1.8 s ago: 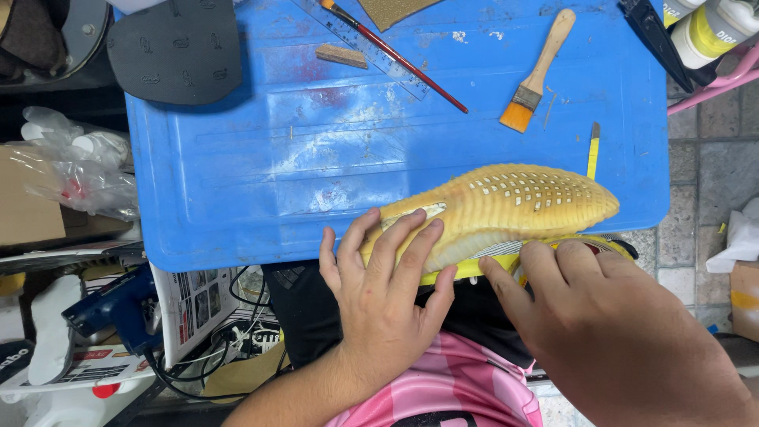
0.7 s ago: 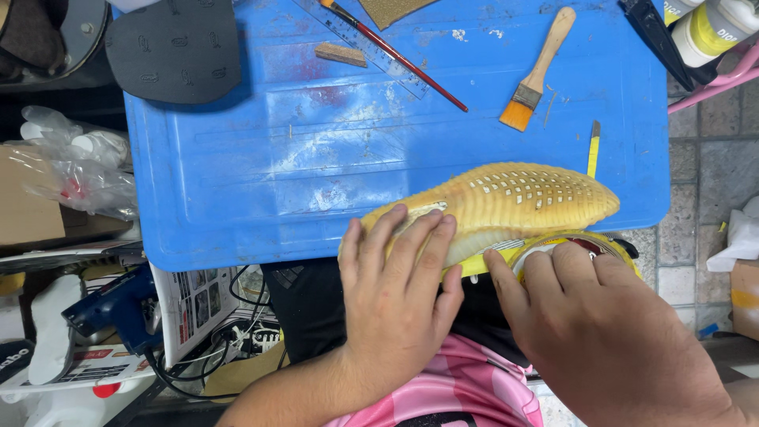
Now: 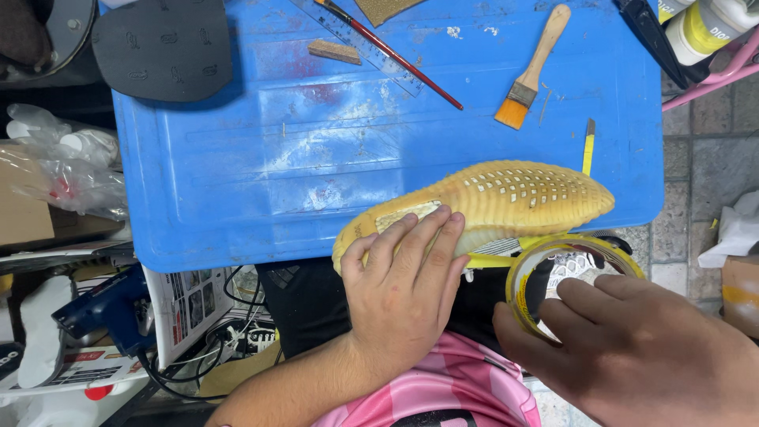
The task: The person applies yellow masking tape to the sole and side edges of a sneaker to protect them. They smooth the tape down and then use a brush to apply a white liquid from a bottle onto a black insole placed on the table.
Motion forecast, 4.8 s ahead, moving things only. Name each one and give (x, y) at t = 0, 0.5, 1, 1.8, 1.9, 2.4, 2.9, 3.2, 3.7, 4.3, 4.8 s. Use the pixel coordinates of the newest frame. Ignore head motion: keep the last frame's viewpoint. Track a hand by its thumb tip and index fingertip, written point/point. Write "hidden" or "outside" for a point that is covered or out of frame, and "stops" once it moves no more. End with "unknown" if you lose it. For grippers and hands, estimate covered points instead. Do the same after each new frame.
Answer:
roll of yellow masking tape: (575, 291) (611, 278) (612, 274) (618, 273) (620, 272) (617, 272) (612, 275) (619, 275) (613, 289) (606, 284) (627, 277)
left hand: (461, 260)/(455, 214) (461, 259)/(455, 213) (463, 258)/(454, 213) (463, 258)/(454, 213) (463, 259)/(455, 213) (462, 259)/(454, 214) (459, 264)/(454, 215) (480, 265)/(487, 204) (496, 250)/(490, 200) stops
right hand: (567, 368)/(512, 309) (558, 310)/(517, 249) (560, 311)/(508, 249) (556, 317)/(511, 249) (557, 311)/(512, 249) (555, 302)/(505, 250) (549, 304)/(496, 252) (550, 307)/(544, 280) (570, 346)/(550, 291) (558, 322)/(540, 276) (575, 316)/(546, 267)

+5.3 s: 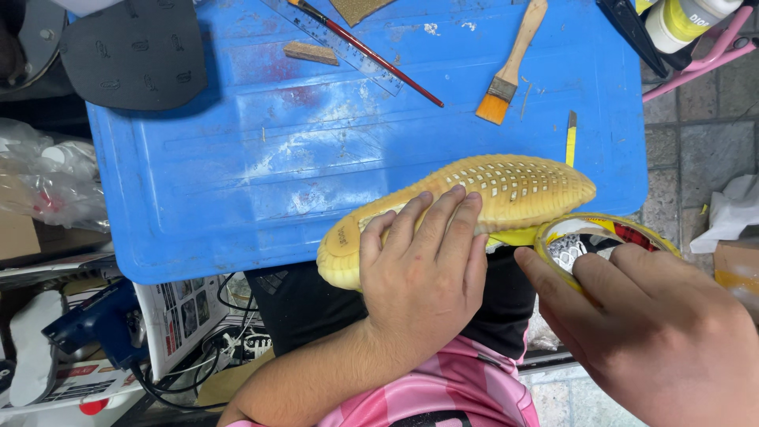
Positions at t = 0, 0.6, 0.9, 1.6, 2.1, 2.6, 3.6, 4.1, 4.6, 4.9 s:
white and grey knit sneaker with yellowish sole: (457, 212) (458, 213) (463, 215) (466, 216) (469, 216) (466, 219) (465, 217) (469, 216) stops
roll of yellow masking tape: (608, 260) (602, 262) (602, 264) (592, 269) (626, 250) (611, 250) (597, 254) (699, 170) (638, 122) (635, 122)
left hand: (477, 237)/(470, 193) (508, 247)/(489, 187) (527, 234)/(526, 187) (531, 233)/(532, 189) (535, 233)/(535, 188) (541, 249)/(546, 234) (542, 247)/(549, 226) (531, 260)/(546, 241) (527, 260)/(548, 241) (522, 262)/(547, 240)
right hand: (560, 295)/(530, 253) (541, 288)/(577, 278) (538, 298)/(581, 282) (541, 274)/(558, 260) (570, 240)/(591, 234) (556, 244)/(572, 225) (547, 242)/(537, 234) (659, 165)/(667, 155) (578, 165)/(583, 147) (582, 162)/(591, 102)

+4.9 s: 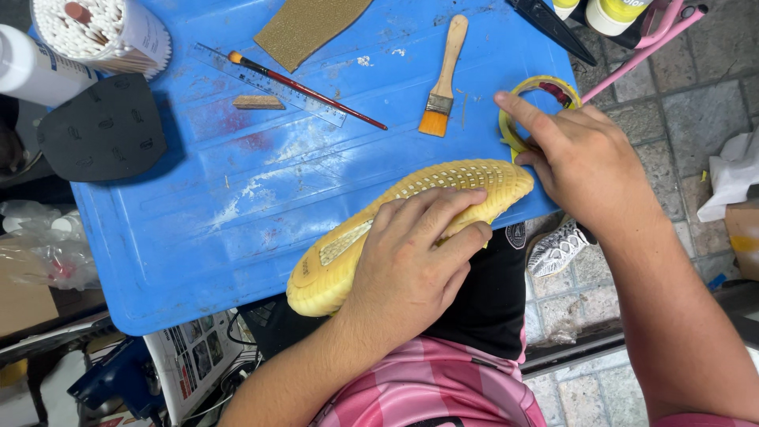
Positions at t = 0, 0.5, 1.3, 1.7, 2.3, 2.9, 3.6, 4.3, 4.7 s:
left hand: (466, 261)/(479, 237) (469, 267)/(491, 233) (457, 248)/(477, 197) (457, 250)/(479, 203) (456, 242)/(470, 203) (447, 229)/(456, 190) (443, 213)/(444, 172) (450, 217)/(453, 177) (449, 214)/(453, 177)
right hand: (519, 157)/(507, 102) (482, 261)/(542, 227) (479, 240)/(530, 201) (477, 240)/(532, 211) (474, 236)/(521, 213) (469, 213)/(484, 173) (457, 231)/(483, 213) (472, 210)/(485, 209) (465, 208)/(488, 212)

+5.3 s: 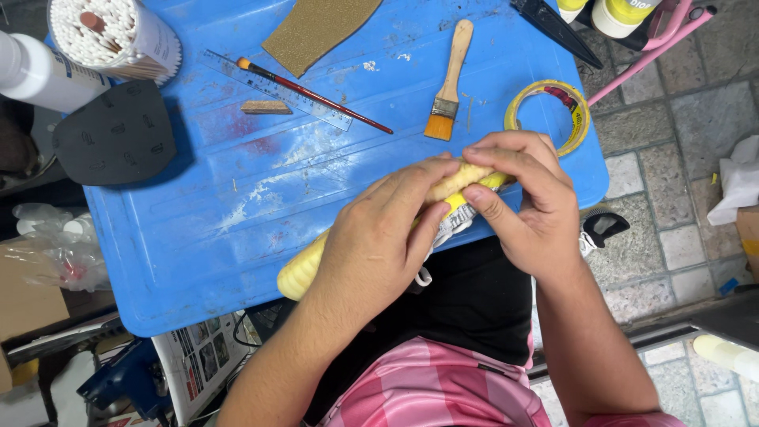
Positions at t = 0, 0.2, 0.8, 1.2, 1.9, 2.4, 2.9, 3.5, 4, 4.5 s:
white and grey knit sneaker with yellowish sole: (415, 222) (412, 215) (408, 229) (408, 232) (395, 227) (368, 173) (370, 161) (379, 165) (372, 76) (349, 53)
left hand: (447, 205)/(449, 160) (411, 212)/(408, 163) (386, 299)/(380, 262) (394, 297)/(394, 270) (392, 326)/(367, 245) (303, 245)/(306, 139) (302, 229)/(304, 136) (313, 182)/(303, 138) (263, 132)/(288, 120) (293, 118)/(274, 63)
right hand: (467, 188)/(472, 152) (469, 162)/(467, 134) (459, 207)/(477, 166) (434, 242)/(436, 197) (414, 223)/(411, 171) (404, 193)/(344, 148) (386, 185)/(343, 128) (472, 105)/(482, 55) (391, 141)/(402, 57) (385, 147)/(378, 71)

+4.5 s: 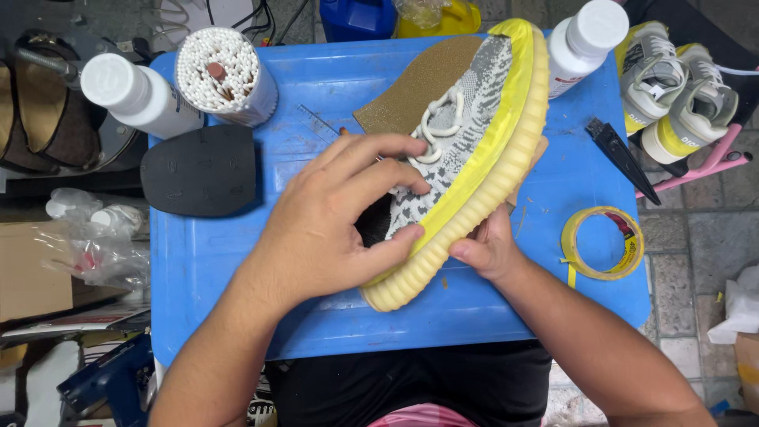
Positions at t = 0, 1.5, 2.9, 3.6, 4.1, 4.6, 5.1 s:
white and grey knit sneaker with yellowish sole: (457, 168) (416, 191) (435, 193) (497, 153) (547, 169) (500, 135) (442, 194)
left hand: (413, 236)/(411, 189) (415, 210)/(371, 211) (417, 241)/(422, 202) (422, 242)/(431, 168) (414, 263)/(412, 181) (392, 217)/(387, 155) (353, 152)/(343, 106)
right hand: (459, 245)/(459, 166) (439, 273)/(446, 158) (463, 264)/(451, 184) (490, 235)/(491, 163) (540, 246)/(528, 168) (544, 185)/(447, 143) (545, 141)/(413, 166)

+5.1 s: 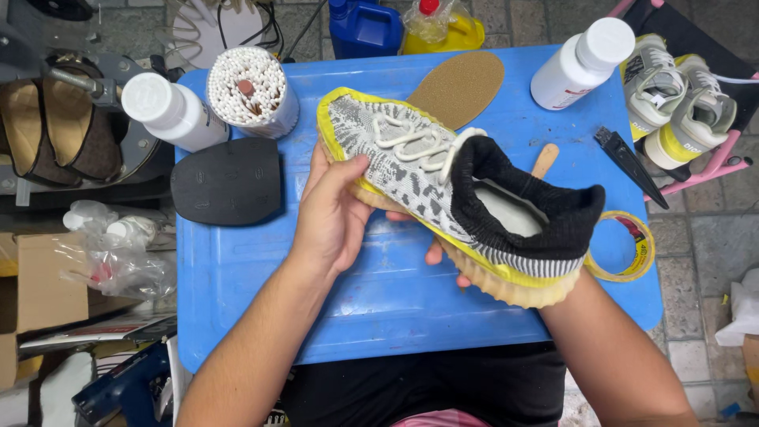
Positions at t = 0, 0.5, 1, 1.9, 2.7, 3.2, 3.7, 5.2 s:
white and grey knit sneaker with yellowish sole: (457, 199) (439, 196) (414, 168) (397, 254) (395, 255) (403, 265) (417, 277) (419, 292)
left hand: (368, 160)/(355, 115) (291, 138)/(298, 114) (294, 144)/(284, 113) (382, 160)/(375, 119) (386, 161)/(379, 122) (394, 173)/(414, 124) (415, 188)/(443, 135) (427, 233)/(453, 156)
right hand: (560, 147)/(427, 173) (543, 127)/(439, 152) (513, 196)/(501, 141) (425, 259)/(412, 243) (412, 275)/(402, 255) (440, 239)/(447, 165) (422, 231)/(453, 151) (467, 187)/(467, 168)

